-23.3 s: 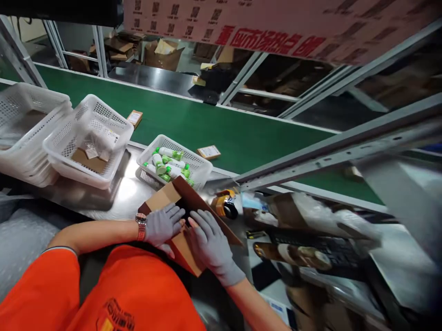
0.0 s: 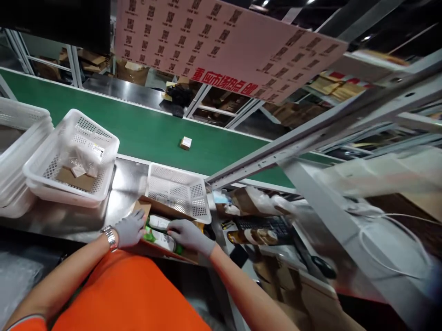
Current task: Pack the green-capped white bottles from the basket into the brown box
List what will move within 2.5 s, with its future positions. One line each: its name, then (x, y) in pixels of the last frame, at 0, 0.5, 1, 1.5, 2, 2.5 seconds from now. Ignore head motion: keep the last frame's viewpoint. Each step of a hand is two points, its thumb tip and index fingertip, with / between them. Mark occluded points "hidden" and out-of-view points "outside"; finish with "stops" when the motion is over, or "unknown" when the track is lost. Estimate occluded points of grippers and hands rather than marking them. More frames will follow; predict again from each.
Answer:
brown cardboard box: (166, 234) (165, 231) (161, 234) (158, 228) stops
left hand: (146, 232)/(146, 218) (145, 248)/(142, 222) (132, 258)/(137, 223) (143, 247)/(138, 226) (147, 233)/(138, 226) (155, 219)/(149, 191)

